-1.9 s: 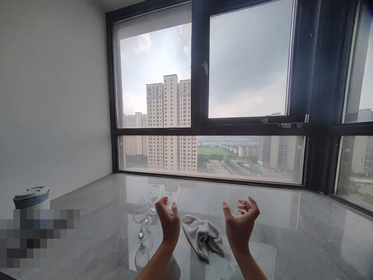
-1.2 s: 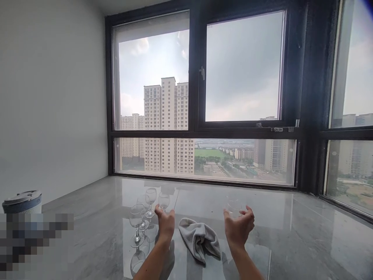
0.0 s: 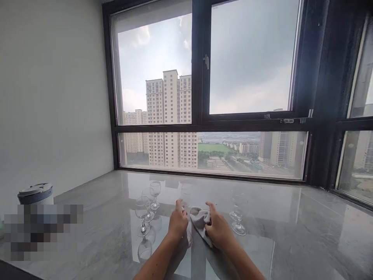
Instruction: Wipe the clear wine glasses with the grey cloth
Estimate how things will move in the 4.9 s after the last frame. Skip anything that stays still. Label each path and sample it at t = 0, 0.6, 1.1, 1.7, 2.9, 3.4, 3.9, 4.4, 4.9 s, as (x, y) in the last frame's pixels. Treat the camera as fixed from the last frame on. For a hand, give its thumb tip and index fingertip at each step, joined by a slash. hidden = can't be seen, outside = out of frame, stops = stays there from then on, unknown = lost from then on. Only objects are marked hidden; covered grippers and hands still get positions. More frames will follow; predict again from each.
grey cloth: (200, 222) (201, 216) (209, 206) (205, 209) (200, 230) stops
clear wine glass: (185, 205) (194, 213) (185, 197) (199, 214) (208, 207) (233, 205) (249, 226) (251, 237) (251, 237)
left hand: (184, 211)/(183, 200) (190, 218)/(196, 220) (187, 204)/(190, 206) (195, 219)/(195, 225) (205, 218)/(206, 220) (196, 228)/(199, 210) (183, 211)/(188, 211) (144, 214)/(130, 206) (145, 219)/(143, 216)
right hand: (211, 224)/(205, 204) (208, 216)/(207, 196) (212, 206)/(217, 195) (208, 209)/(212, 193) (202, 210)/(211, 193) (222, 199)/(240, 189) (239, 217)/(261, 212) (208, 231)/(208, 221) unknown

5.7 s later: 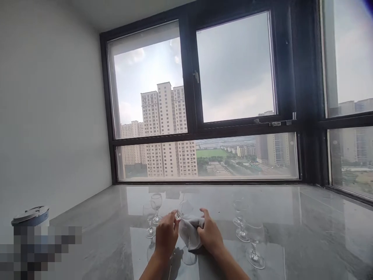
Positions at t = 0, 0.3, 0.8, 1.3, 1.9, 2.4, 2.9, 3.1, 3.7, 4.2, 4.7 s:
grey cloth: (191, 232) (189, 223) (204, 216) (194, 225) (200, 218) (206, 218) (204, 221) (200, 222) (199, 220) (195, 223) (194, 223)
clear wine glass: (183, 212) (181, 216) (182, 213) (181, 216) (181, 219) (182, 216) (188, 223) (188, 223) (187, 223) (186, 220) (188, 223)
left hand: (175, 219)/(178, 213) (173, 226)/(176, 224) (176, 223)/(179, 219) unknown
right hand: (203, 229)/(199, 211) (193, 226)/(195, 205) (205, 216)/(209, 201) (197, 221)/(199, 202) (207, 214)/(206, 201) (212, 211)/(212, 203) (204, 216)/(205, 204) (200, 219)/(202, 203) (202, 223)/(197, 208) (198, 214)/(201, 203) (200, 212)/(197, 208)

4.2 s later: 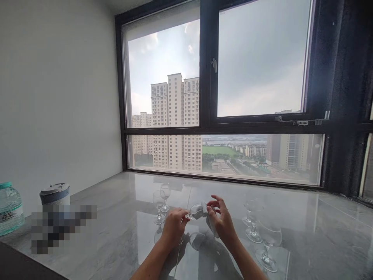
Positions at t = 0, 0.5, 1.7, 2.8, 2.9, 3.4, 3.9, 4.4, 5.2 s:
grey cloth: (207, 216) (206, 216) (212, 207) (196, 240) (196, 240) (196, 240) (196, 240) (196, 240) (194, 228)
clear wine glass: (195, 212) (197, 215) hidden (199, 208) (207, 205) (221, 208) (222, 207) (227, 204) (229, 204)
clear wine glass: (159, 205) (159, 205) (159, 205) (159, 205) (159, 205) (159, 205) (165, 203) (171, 201) (180, 204)
right hand: (208, 208)/(211, 197) (210, 206)/(207, 202) (213, 205)/(219, 201) (198, 211)/(206, 197) (205, 206)/(215, 195) (216, 202)/(227, 199) (218, 202)/(226, 201) (221, 208)/(234, 201) (207, 236)/(196, 214)

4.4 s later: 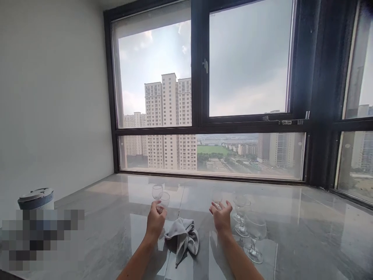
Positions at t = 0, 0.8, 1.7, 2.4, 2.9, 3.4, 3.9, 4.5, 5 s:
grey cloth: (182, 237) (183, 227) (191, 220) (199, 204) (195, 206) (193, 209) (195, 215) (193, 217) (199, 208)
clear wine glass: (163, 202) (172, 204) (178, 207) (184, 212) (183, 212) (184, 212) (185, 216) (186, 216) (176, 203)
left hand: (165, 209)/(162, 202) (168, 212)/(167, 201) (170, 214)/(173, 201) (174, 220)/(179, 209) (175, 220)/(180, 209) (175, 220)/(179, 209) (174, 223)/(181, 211) (176, 223)/(183, 212) (176, 210)/(175, 216)
right hand: (212, 206)/(224, 199) (198, 235)/(188, 213) (199, 221)/(198, 205) (202, 207)/(206, 193) (195, 210)/(194, 198) (196, 206)/(193, 202) (203, 217)/(197, 198) (197, 215)/(195, 197) (204, 206)/(206, 195)

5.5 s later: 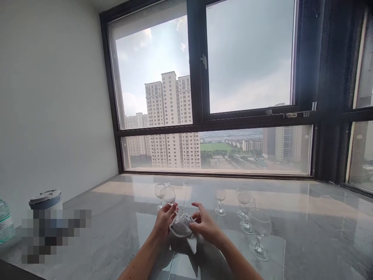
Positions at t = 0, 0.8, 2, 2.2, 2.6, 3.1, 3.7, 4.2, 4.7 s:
grey cloth: (184, 229) (187, 240) (187, 240) (187, 240) (183, 236) (187, 223) (192, 212) (195, 211) (197, 208)
clear wine glass: (170, 198) (186, 210) (221, 208) (222, 212) stops
clear wine glass: (160, 194) (160, 194) (160, 194) (160, 195) (163, 196) (173, 201) (183, 212) (190, 220) (189, 221)
left hand: (176, 204)/(177, 208) (190, 224)/(196, 218) (166, 210)/(166, 204) (166, 209)/(165, 204) (169, 211)/(168, 207) (174, 212)/(174, 214) (176, 218)/(181, 221) (175, 223)/(176, 227) (172, 219)/(174, 221)
right hand: (191, 226)/(190, 207) (188, 219)/(193, 195) (215, 202)/(230, 193) (212, 204)/(221, 192) (189, 246)/(184, 219) (198, 230)/(192, 207) (197, 215)/(198, 198) (201, 216)/(199, 199) (199, 210)/(199, 202)

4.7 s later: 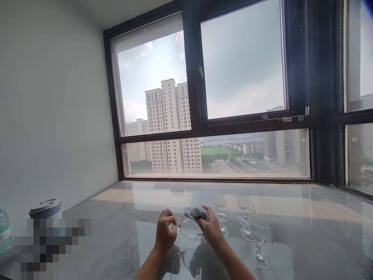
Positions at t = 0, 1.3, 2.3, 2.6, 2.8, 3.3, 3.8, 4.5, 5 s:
grey cloth: (197, 214) (193, 220) (191, 254) stops
clear wine glass: (188, 228) (177, 216) (200, 215) (203, 216) (203, 216) (205, 217) (200, 217) (191, 212) (185, 214)
left hand: (172, 226)/(174, 229) (173, 212)/(177, 223) (191, 229)/(190, 217) (191, 237)/(191, 222) (191, 236)/(191, 225) (191, 235)/(191, 227) (193, 227)/(187, 241) (192, 233)/(192, 226) (188, 225)/(189, 227)
right hand: (199, 216)/(198, 209) (194, 227)/(194, 215) (193, 216)/(205, 199) (199, 214)/(206, 200) (202, 217)/(204, 201) (203, 213)/(205, 200) (200, 218)/(202, 203) (193, 218)/(194, 208) (188, 222)/(190, 211)

